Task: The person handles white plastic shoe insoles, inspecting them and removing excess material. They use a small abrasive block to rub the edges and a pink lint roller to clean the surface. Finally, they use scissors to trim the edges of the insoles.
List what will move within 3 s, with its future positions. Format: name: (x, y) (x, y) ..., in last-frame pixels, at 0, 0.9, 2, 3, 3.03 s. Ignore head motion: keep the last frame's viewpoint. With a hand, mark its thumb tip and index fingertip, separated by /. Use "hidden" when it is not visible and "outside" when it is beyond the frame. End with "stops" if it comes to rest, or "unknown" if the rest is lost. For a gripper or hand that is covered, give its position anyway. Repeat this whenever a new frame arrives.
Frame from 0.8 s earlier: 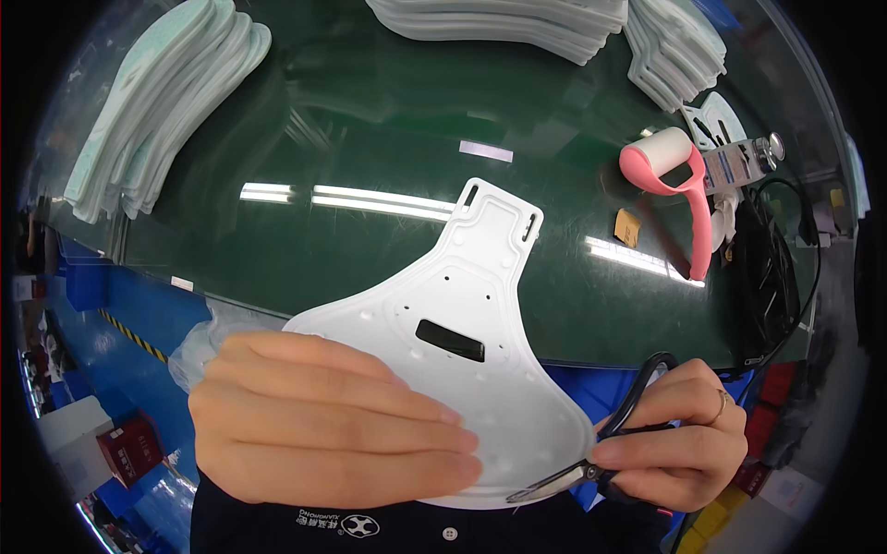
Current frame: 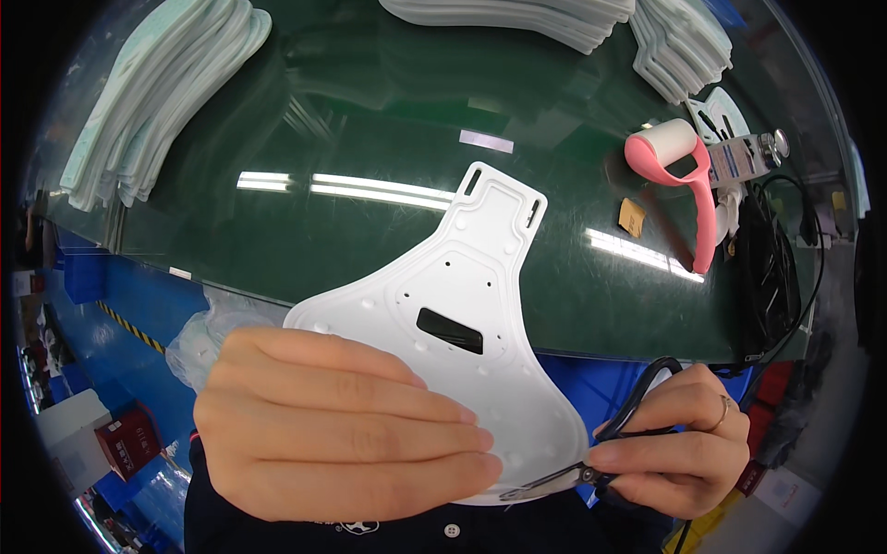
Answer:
white plastic insole: (450, 339) (467, 330) (452, 312) outside outside
black-handled scissors: (604, 449) (693, 369) hidden (739, 306) (739, 306)
left hand: (449, 466)/(472, 461) (457, 465)/(474, 417) (443, 422)/(485, 333) outside outside
right hand: (596, 487)/(599, 451) (673, 387)/(692, 334) (718, 369)/(704, 264) outside outside

